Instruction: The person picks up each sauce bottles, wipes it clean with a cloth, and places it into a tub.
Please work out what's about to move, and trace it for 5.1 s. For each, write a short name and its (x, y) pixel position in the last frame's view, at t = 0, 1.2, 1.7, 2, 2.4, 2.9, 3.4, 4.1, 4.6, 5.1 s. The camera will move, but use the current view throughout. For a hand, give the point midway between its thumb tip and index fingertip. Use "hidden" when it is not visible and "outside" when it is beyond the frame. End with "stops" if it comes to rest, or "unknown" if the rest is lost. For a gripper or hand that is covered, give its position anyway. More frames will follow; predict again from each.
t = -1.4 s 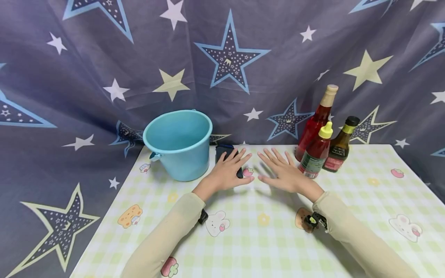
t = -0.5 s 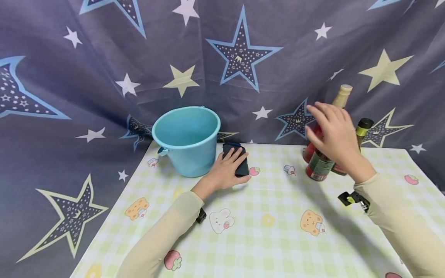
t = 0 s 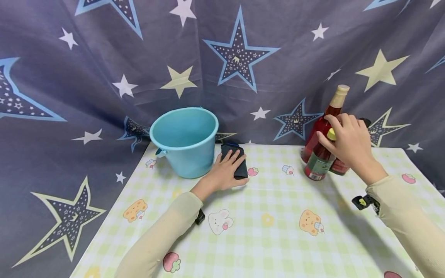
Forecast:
small red sauce bottle with yellow cap and green label: (322, 157) (322, 156) (306, 150) (294, 151) (281, 152) (270, 151) stops
right hand: (316, 124) (322, 129) (305, 122) (289, 122) (274, 126) (263, 126) stops

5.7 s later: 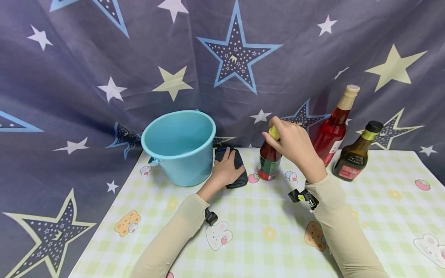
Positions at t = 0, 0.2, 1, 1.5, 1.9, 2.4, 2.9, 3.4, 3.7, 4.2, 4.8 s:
folded dark gray cloth with blue trim: (232, 166) (233, 167) (238, 169) (246, 163) (242, 150) (249, 149) (250, 148) stops
left hand: (233, 157) (235, 159) (241, 165) (246, 166) (244, 145) (246, 139) (246, 139) (253, 142) (253, 142) (253, 144) (253, 145)

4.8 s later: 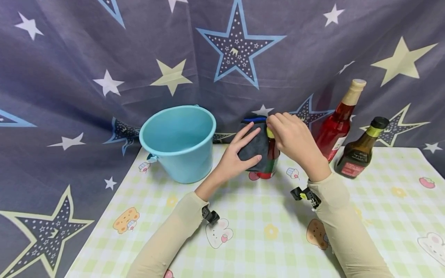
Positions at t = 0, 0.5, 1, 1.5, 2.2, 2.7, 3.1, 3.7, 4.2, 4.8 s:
folded dark gray cloth with blue trim: (255, 145) (254, 146) (251, 150) (248, 155) (245, 166) (244, 167) (242, 159) (249, 144) (257, 146) (259, 147)
left hand: (254, 142) (254, 143) (253, 146) (251, 149) (249, 163) (247, 165) (245, 155) (247, 136) (255, 139) (255, 142)

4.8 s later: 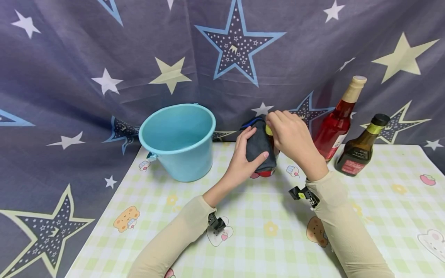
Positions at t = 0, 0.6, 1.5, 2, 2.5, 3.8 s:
folded dark gray cloth with blue trim: (259, 145) (254, 149) (248, 154) (245, 161) (244, 165) (247, 140)
left hand: (255, 140) (252, 144) (249, 147) (248, 156) (248, 161) (246, 134)

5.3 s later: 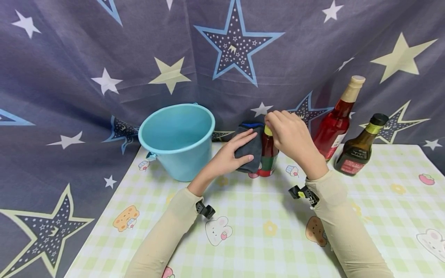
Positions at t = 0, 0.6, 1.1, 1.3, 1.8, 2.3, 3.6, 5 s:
small red sauce bottle with yellow cap and green label: (268, 155) (267, 155) (266, 155) (266, 155) (267, 155) (267, 155) (270, 165) (273, 158)
folded dark gray cloth with blue trim: (249, 148) (245, 154) (243, 164) (243, 165) (242, 164) (242, 144) (257, 147) (256, 148)
left hand: (250, 145) (247, 150) (246, 161) (246, 162) (244, 159) (241, 139) (253, 140) (252, 142)

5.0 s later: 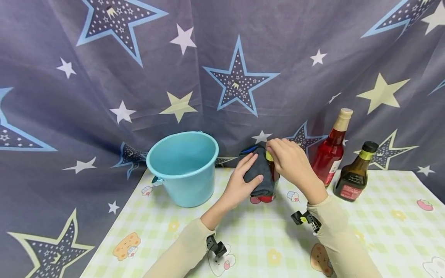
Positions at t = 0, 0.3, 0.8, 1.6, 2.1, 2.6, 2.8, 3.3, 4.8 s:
folded dark gray cloth with blue trim: (258, 170) (257, 171) (257, 172) (251, 176) (250, 178) (247, 185) (247, 187) hidden hidden

